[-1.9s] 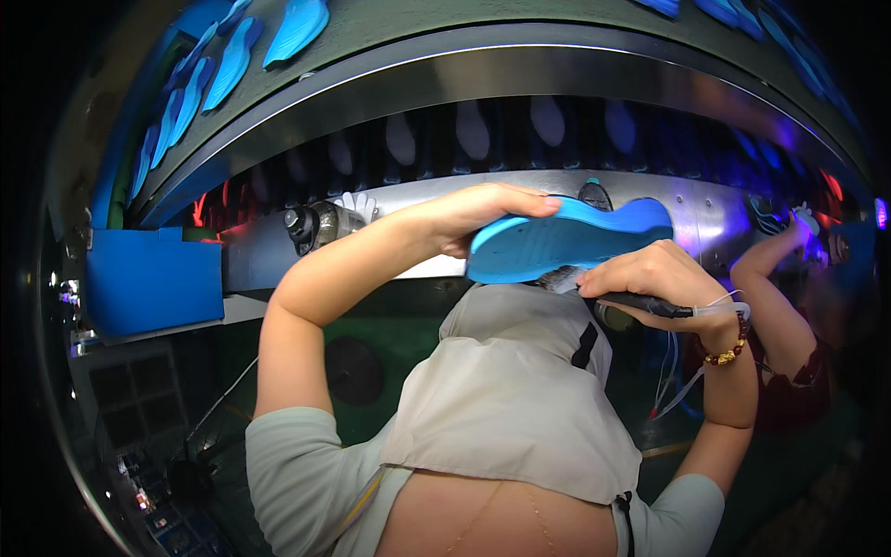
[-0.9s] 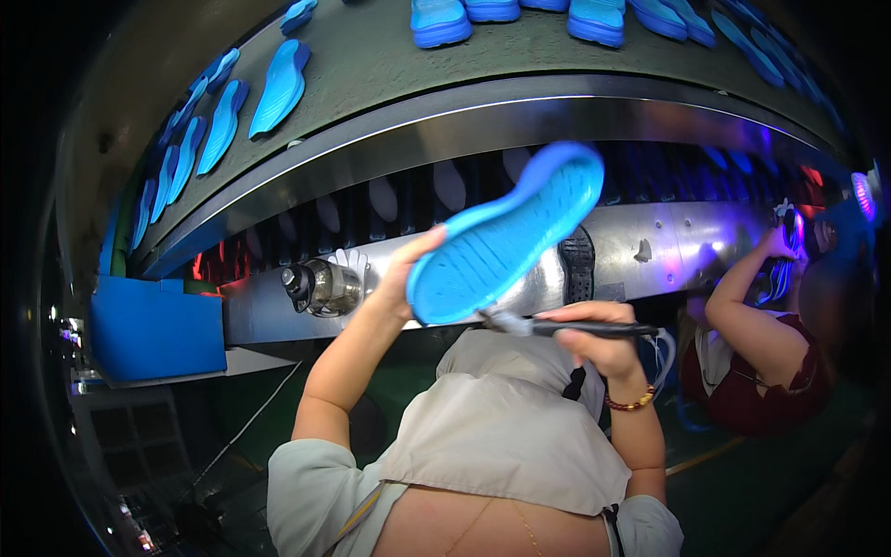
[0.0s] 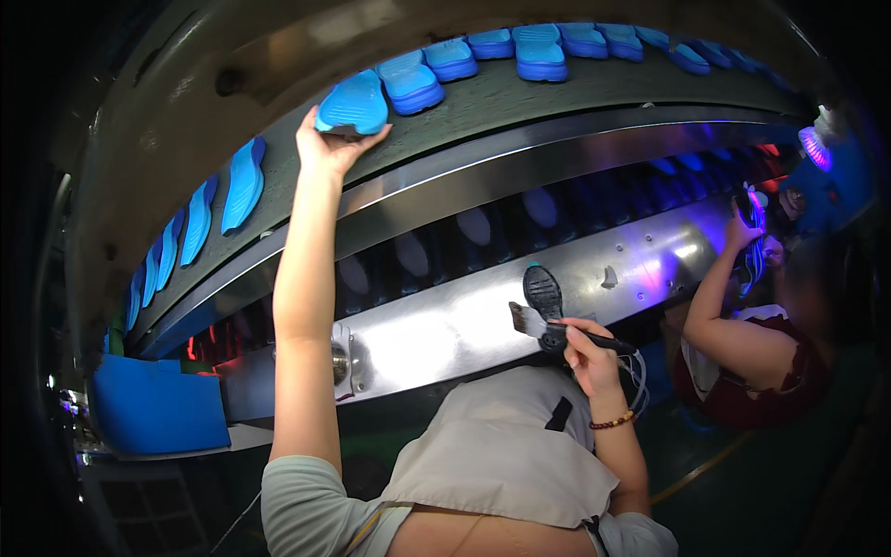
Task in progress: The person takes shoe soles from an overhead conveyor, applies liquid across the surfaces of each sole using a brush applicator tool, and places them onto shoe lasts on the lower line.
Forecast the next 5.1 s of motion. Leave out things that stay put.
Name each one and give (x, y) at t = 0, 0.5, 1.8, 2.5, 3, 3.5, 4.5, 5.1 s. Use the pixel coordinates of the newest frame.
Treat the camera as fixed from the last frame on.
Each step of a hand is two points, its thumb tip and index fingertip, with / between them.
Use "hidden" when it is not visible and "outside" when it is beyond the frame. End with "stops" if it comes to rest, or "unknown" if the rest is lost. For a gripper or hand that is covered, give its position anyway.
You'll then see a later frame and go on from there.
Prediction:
black-handled brush applicator: (571, 333) (590, 334) (629, 298) (565, 251) (556, 341) (558, 308) (575, 367) (550, 348)
blue shoe sole: (354, 104) (336, 123) stops
blue shoe sole: (411, 82) (403, 75) (455, 179) (525, 313) (496, 303) (512, 296) (448, 254) (509, 239)
left hand: (323, 108)/(348, 97) (437, 100)/(438, 46) (427, 228)/(421, 203) (467, 284)/(547, 285) (434, 278)/(513, 276) (443, 270)/(519, 263) (374, 258)/(464, 218) (440, 288)/(499, 259)
right hand: (572, 332)/(565, 323) (590, 333)/(584, 324) (630, 304)/(627, 289) (553, 254)/(549, 242) (543, 342)/(537, 328) (544, 321)/(535, 303) (565, 362)/(556, 343) (547, 358)/(539, 338)

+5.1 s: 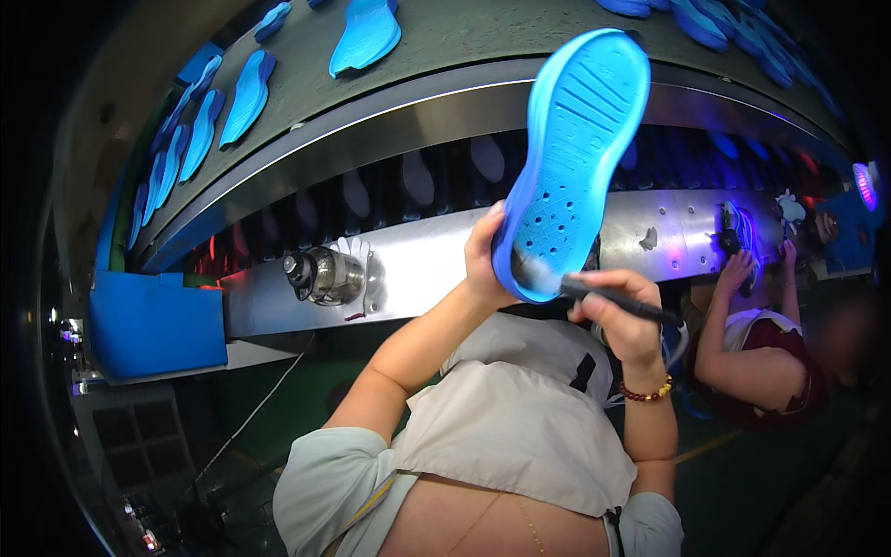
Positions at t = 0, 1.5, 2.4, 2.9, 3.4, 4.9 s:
black-handled brush applicator: (596, 294) (624, 286) (611, 275) (603, 305) (592, 275) (608, 284)
blue shoe sole: (571, 167) (505, 208) (492, 207) (480, 167) (542, 131) (555, 254)
left hand: (489, 205)/(559, 185) (439, 171)/(511, 168) (411, 170)/(503, 142) (397, 127)/(500, 106) (483, 158)/(536, 144) (537, 223)/(547, 246)
right hand: (591, 304)/(585, 281) (610, 299)/(609, 271) (587, 285)/(583, 265) (595, 314)/(588, 295) (591, 271)/(587, 248) (603, 297)/(592, 284)

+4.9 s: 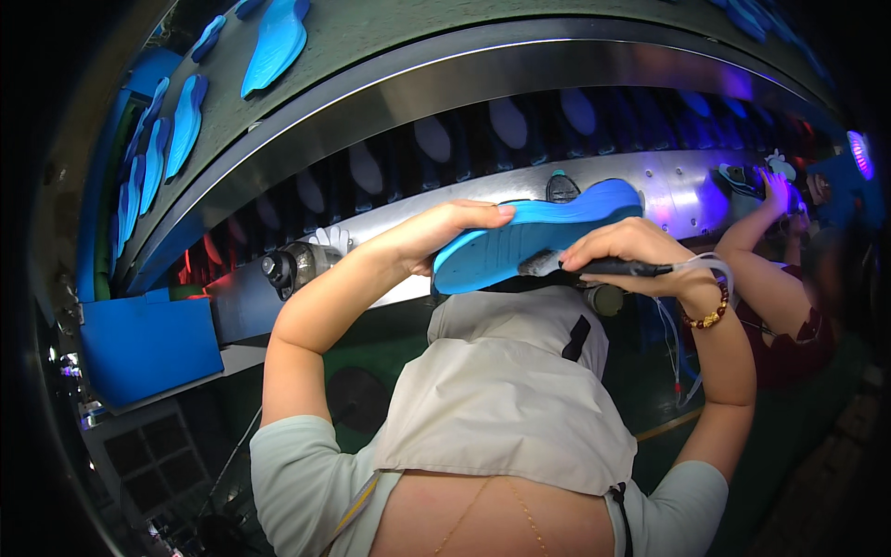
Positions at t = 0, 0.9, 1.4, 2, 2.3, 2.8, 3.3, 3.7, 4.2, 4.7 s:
black-handled brush applicator: (596, 266) (592, 269) (626, 236) (641, 250) (653, 228) (632, 194) (555, 265) (587, 221) (621, 225) (628, 280)
blue shoe sole: (536, 240) (513, 172) outside stops
blue shoe sole: hidden outside outside outside (496, 40) (542, 191) (503, 191) (546, 218) (519, 179) (479, 144)
left hand: (514, 210)/(528, 228) (436, 165)/(475, 167) (398, 4)/outside outside (424, 108)/(434, 86) (477, 162)/(568, 173) (439, 178)/(521, 167) (467, 174)/(565, 179) (426, 170)/(544, 152) (381, 157)/(505, 112)
right hand: (592, 281)/(579, 268) (587, 269)/(572, 250) (638, 245)/(632, 221) (643, 253)/(639, 237) (648, 228)/(642, 211) (638, 195)/(627, 177) (545, 259)/(543, 248) (584, 231)/(575, 211) (602, 246)/(593, 226) (609, 284)/(603, 262)

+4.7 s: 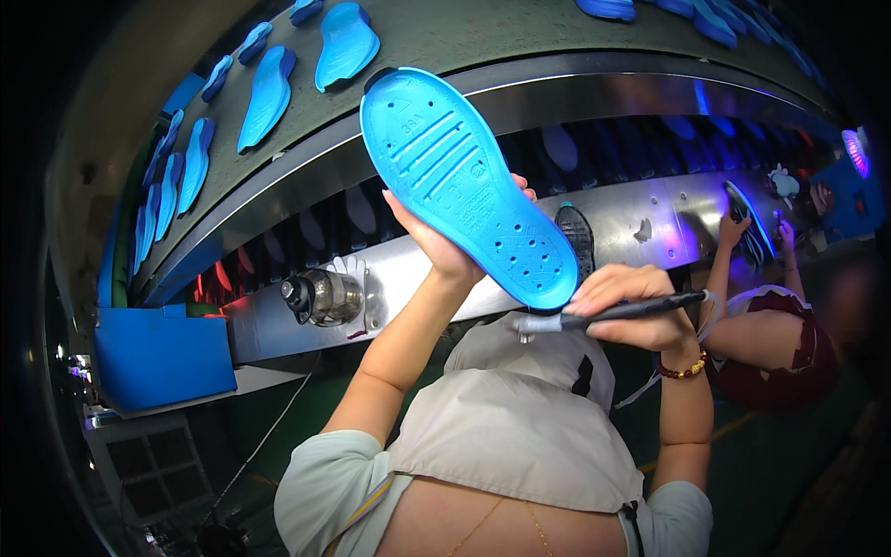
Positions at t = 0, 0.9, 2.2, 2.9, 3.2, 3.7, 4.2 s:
black-handled brush applicator: (610, 313) (617, 283) (649, 298) (601, 312) (619, 288) (647, 296) (651, 270)
blue shoe sole: (468, 188) (492, 158) (562, 265) (544, 239) (551, 242) (525, 214) (563, 147)
left hand: (383, 196)/(496, 154) (404, 149)/(519, 126) (522, 214)/(542, 222) (501, 194)/(558, 199) (501, 193)/(570, 197) (458, 167)/(537, 158) (471, 158)/(562, 136)
right hand: (591, 317)/(584, 297) (608, 292)/(601, 272) (637, 305)/(627, 289) (592, 313)/(591, 300) (606, 302)/(601, 284) (629, 310)/(622, 289) (653, 283)/(647, 263)

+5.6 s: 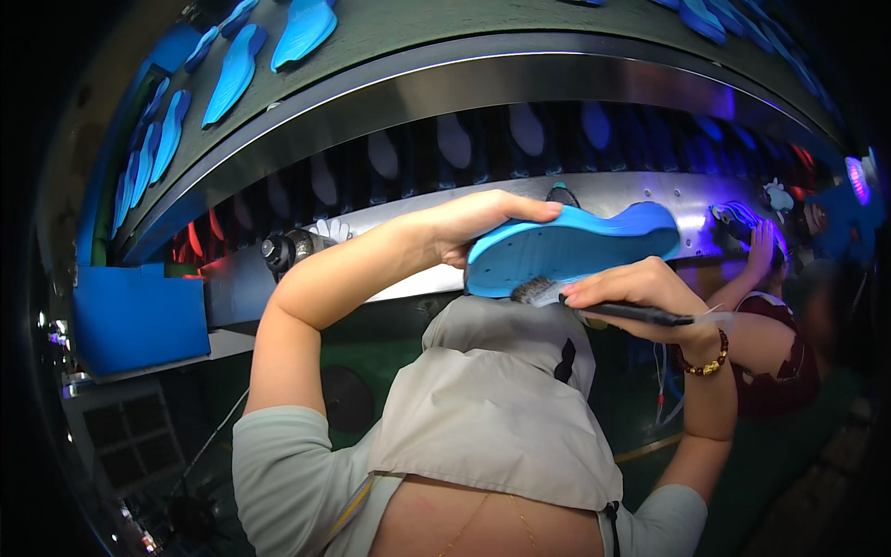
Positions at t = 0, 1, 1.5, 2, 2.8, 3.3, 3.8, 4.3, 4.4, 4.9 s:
black-handled brush applicator: (606, 305) (596, 294) (614, 273) (634, 276) (638, 270) (671, 236) (618, 170) (607, 217) (600, 202) (613, 244)
blue shoe sole: (571, 248) (527, 197) (445, 87) (364, 5) stops
blue shoe sole: hidden outside outside outside outside (533, 126) (563, 222) (540, 222) (554, 221) (524, 168)
left hand: (556, 205)/(562, 233) (465, 179)/(499, 184) (535, 12)/outside outside (577, 13)/(561, 8) (479, 196)/(524, 166) (506, 182)/(586, 195) (479, 179)/(564, 190) (486, 177)/(569, 186) (439, 156)/(556, 149)
right hand: (595, 313)/(583, 300) (614, 284)/(606, 272) (617, 271)/(613, 262) (639, 274)/(635, 264) (629, 269)/(631, 255) (676, 241)/(670, 222) (607, 169)/(602, 157) (595, 222)/(591, 205) (588, 216)/(584, 198) (598, 255)/(593, 233)

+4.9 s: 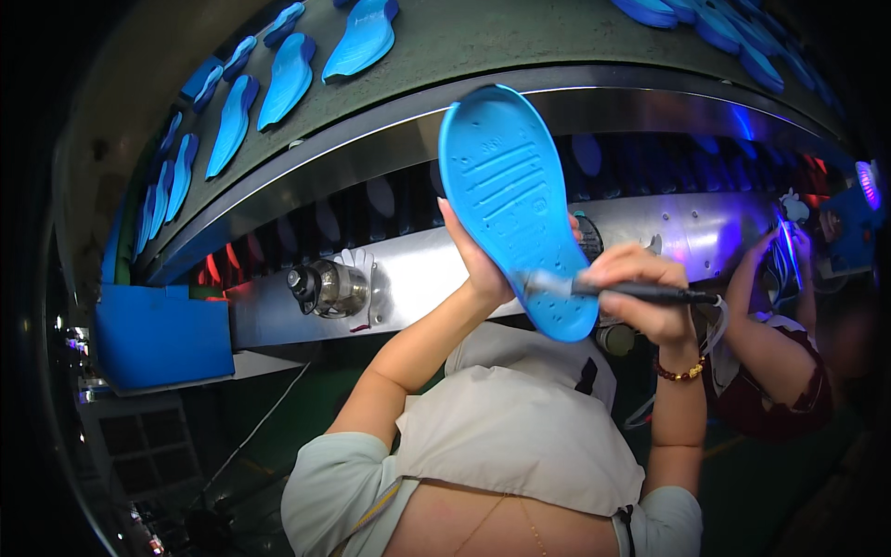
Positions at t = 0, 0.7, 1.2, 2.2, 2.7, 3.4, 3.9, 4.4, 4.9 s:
black-handled brush applicator: (613, 288) (607, 288) (587, 301) (633, 328) (639, 280) (625, 283) (584, 350) (631, 293) (615, 328)
blue shoe sole: (515, 212) (482, 173) (557, 172) (555, 269) (546, 244) (563, 268) (530, 238) (525, 228) (517, 203)
left hand: (431, 201)/(553, 187) (391, 178)/(503, 141) (474, 209)/(534, 193) (515, 235)/(540, 259) (453, 209)/(488, 230) (511, 207)/(591, 236) (460, 199)/(553, 204) (437, 188)/(545, 180) (428, 160)/(539, 150)
right hand: (597, 300)/(590, 278) (601, 301)/(597, 278) (582, 311)/(573, 287) (619, 334)/(608, 321) (614, 294)/(607, 270) (609, 291)/(608, 270) (576, 336)/(576, 328) (606, 307)/(602, 287) (608, 333)/(601, 311)

